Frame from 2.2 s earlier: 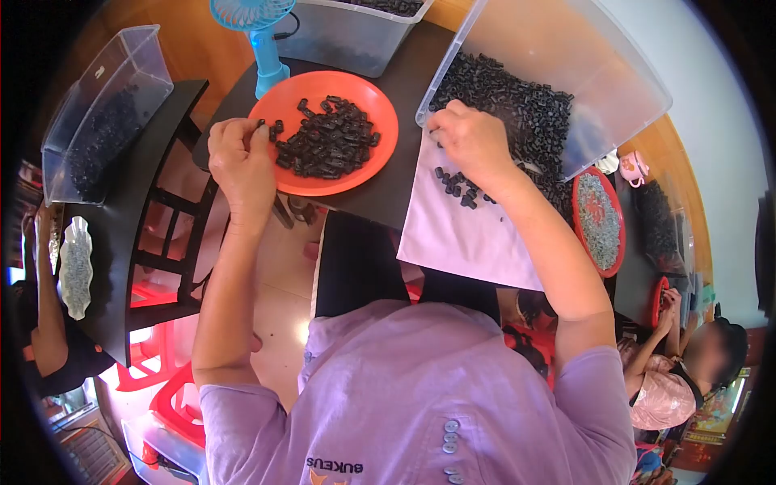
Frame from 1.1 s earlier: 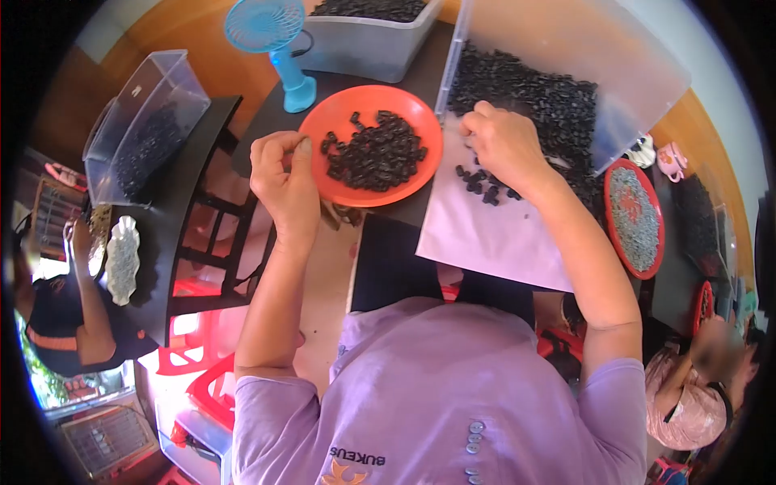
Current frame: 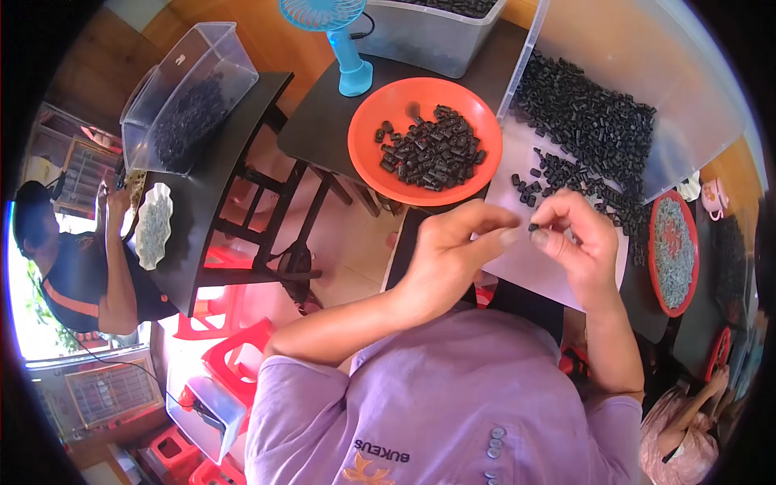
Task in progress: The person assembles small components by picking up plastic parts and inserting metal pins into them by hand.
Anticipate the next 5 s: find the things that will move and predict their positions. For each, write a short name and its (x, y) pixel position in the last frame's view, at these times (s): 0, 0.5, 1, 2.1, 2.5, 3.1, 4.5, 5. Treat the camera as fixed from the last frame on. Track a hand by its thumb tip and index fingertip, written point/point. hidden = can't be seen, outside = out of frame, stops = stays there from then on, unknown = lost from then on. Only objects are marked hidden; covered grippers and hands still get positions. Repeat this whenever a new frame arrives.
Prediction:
small black plastic plug: (533, 227) (563, 244) hidden hidden (589, 240) hidden (598, 232) (586, 231)
left hand: (510, 238)/(514, 233) (558, 233)/(559, 243) (557, 227)/(559, 242) (561, 240)/(562, 252) (588, 423)/(610, 399) (636, 473)/(663, 436) (549, 220)/(559, 215) (557, 232)/(570, 229)
right hand: (538, 232)/(541, 224) (566, 249)/(571, 241) (566, 239)/(568, 231) (567, 253)/(573, 243) (594, 246)/(597, 237) (595, 234)/(596, 220) (608, 239)/(607, 232) (607, 242)/(607, 236)

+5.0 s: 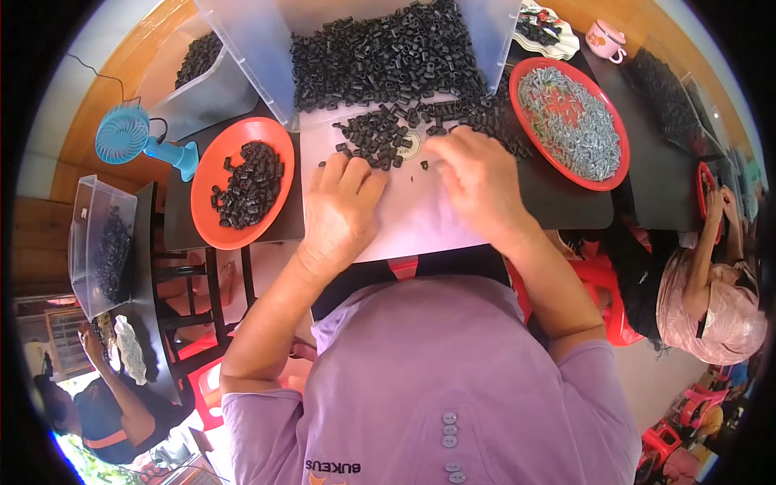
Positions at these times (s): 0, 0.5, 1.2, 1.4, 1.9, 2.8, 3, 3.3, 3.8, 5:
black plastic sleeve: hidden hidden (440, 138) (439, 147) (404, 199) (381, 194) (383, 195) (386, 195) (389, 196) (399, 205)
left hand: (374, 190)/(383, 179) (372, 194)/(368, 185) (360, 194)/(360, 183) (386, 195)/(383, 185) (408, 212)/(400, 193) (378, 201)/(376, 190) (361, 200)/(363, 188) (378, 203)/(381, 191) (378, 199)/(382, 190) (391, 201)/(395, 197)
right hand: (442, 162)/(435, 157) (443, 139)/(435, 133) (450, 126)/(442, 121) (445, 140)/(436, 132) (414, 194)/(410, 172) (394, 176)/(386, 164) (412, 153)/(403, 151) (408, 152)/(403, 149) (420, 161)/(413, 158) (408, 207)/(397, 195)

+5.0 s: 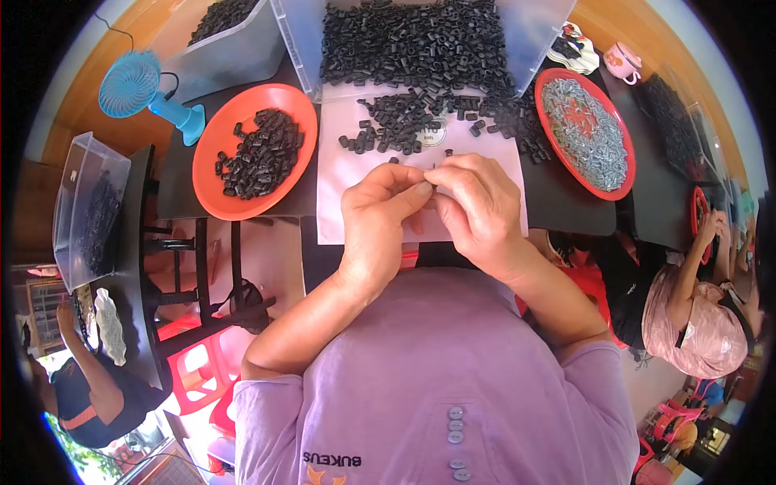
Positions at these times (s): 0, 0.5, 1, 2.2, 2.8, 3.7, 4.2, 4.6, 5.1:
small black plastic insert: (449, 153) (449, 153) (450, 152) (439, 165) (443, 170) hidden hidden hidden hidden
left hand: (424, 183)/(427, 180) (423, 197)/(432, 195) (416, 192)/(425, 188) (426, 178)/(429, 180) (434, 184)/(435, 181) (434, 179)/(437, 179) (441, 182)/(443, 187) (429, 182)/(439, 178) (436, 174)/(442, 167)
right hand: (441, 192)/(436, 177) (475, 184)/(468, 172) (461, 154)/(453, 146) (445, 166)/(434, 143) (457, 166)/(436, 158) (451, 171)/(439, 172) (440, 189)/(439, 180) (435, 196)/(430, 168) (438, 189)/(436, 157)

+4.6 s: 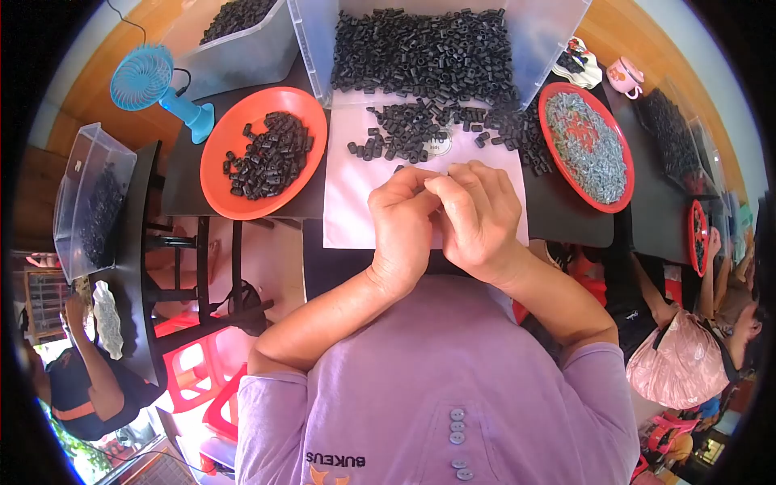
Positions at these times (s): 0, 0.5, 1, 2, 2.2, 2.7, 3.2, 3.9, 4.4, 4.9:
left hand: (435, 190)/(445, 187) (442, 183)/(448, 176) (444, 190)/(452, 182) (314, 136)/(311, 128) (407, 166)/(411, 152) (428, 148)/(437, 140) (466, 159)/(474, 147) (475, 164)/(475, 157) (458, 170)/(454, 166) (441, 161)/(441, 152)
right hand: (440, 205)/(438, 177) (443, 197)/(444, 167) (443, 197)/(445, 169) (473, 131)/(463, 119) (469, 137)/(457, 124) (472, 141)/(462, 134) (509, 144)/(503, 137) (490, 157)/(485, 147) (473, 156)/(470, 143) (488, 154)/(489, 134)

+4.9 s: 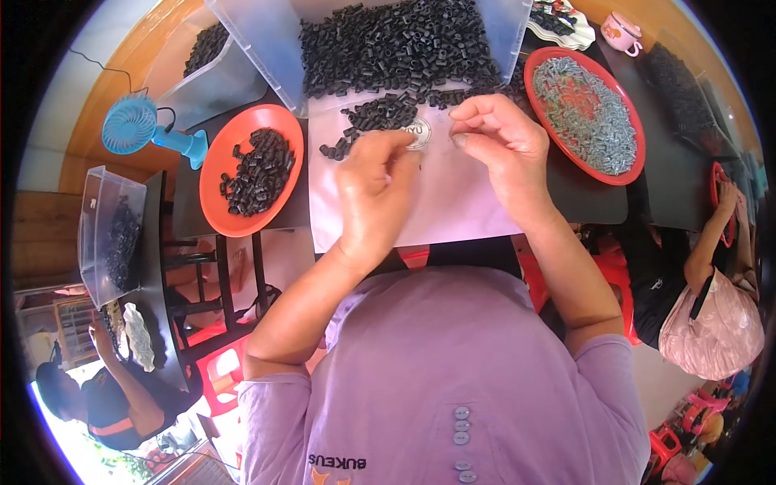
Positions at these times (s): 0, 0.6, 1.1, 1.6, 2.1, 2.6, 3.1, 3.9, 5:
black plastic sleeve: hidden hidden (371, 185) (389, 183) (398, 179) (412, 185) (399, 185) (413, 189) (395, 194)
small metal pin: (453, 133) (430, 155) (419, 170) (403, 171) (402, 174) (412, 178) (414, 177) hidden hidden
left hand: (413, 154)/(412, 145) (370, 176)/(364, 169) (361, 190)/(365, 176) (383, 192)/(382, 185) (398, 185)/(394, 170) (417, 191)/(403, 177) (400, 190)/(392, 181) (407, 195)/(411, 192) (391, 204)/(393, 200)
right hand: (460, 139)/(456, 118) (437, 162)/(427, 147) (433, 173)/(423, 160) (414, 169)/(403, 156) (411, 171)/(408, 156) (426, 168)/(430, 154) (425, 175)/(425, 158) (431, 195)/(408, 174) (388, 114)/(375, 114)

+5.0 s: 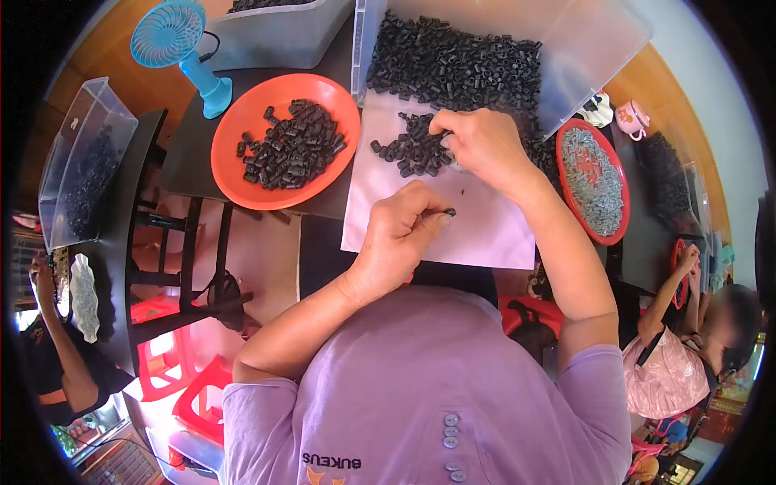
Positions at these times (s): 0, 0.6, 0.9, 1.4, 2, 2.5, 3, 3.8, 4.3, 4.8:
black plastic sleeve: (450, 212) (450, 213) (450, 212) (450, 212) (444, 195) (450, 195) (452, 200) (464, 205) (467, 209) (469, 210)
left hand: (443, 220)/(445, 217) (445, 223)/(444, 217) (444, 219)/(447, 214) (445, 221)/(444, 217) (438, 199)/(443, 192) (446, 201)/(450, 196) (448, 203)/(449, 204) (454, 207)/(456, 206) (458, 212)/(459, 214) (463, 214)/(463, 216)
right hand: (452, 136)/(439, 130) (456, 145)/(448, 139) (458, 142)/(450, 140) (459, 146)/(451, 143) (459, 187)/(453, 187) (468, 186)/(463, 184) (463, 189)/(461, 180) (480, 195)/(471, 188) (486, 202)/(476, 194) (486, 204)/(482, 199)

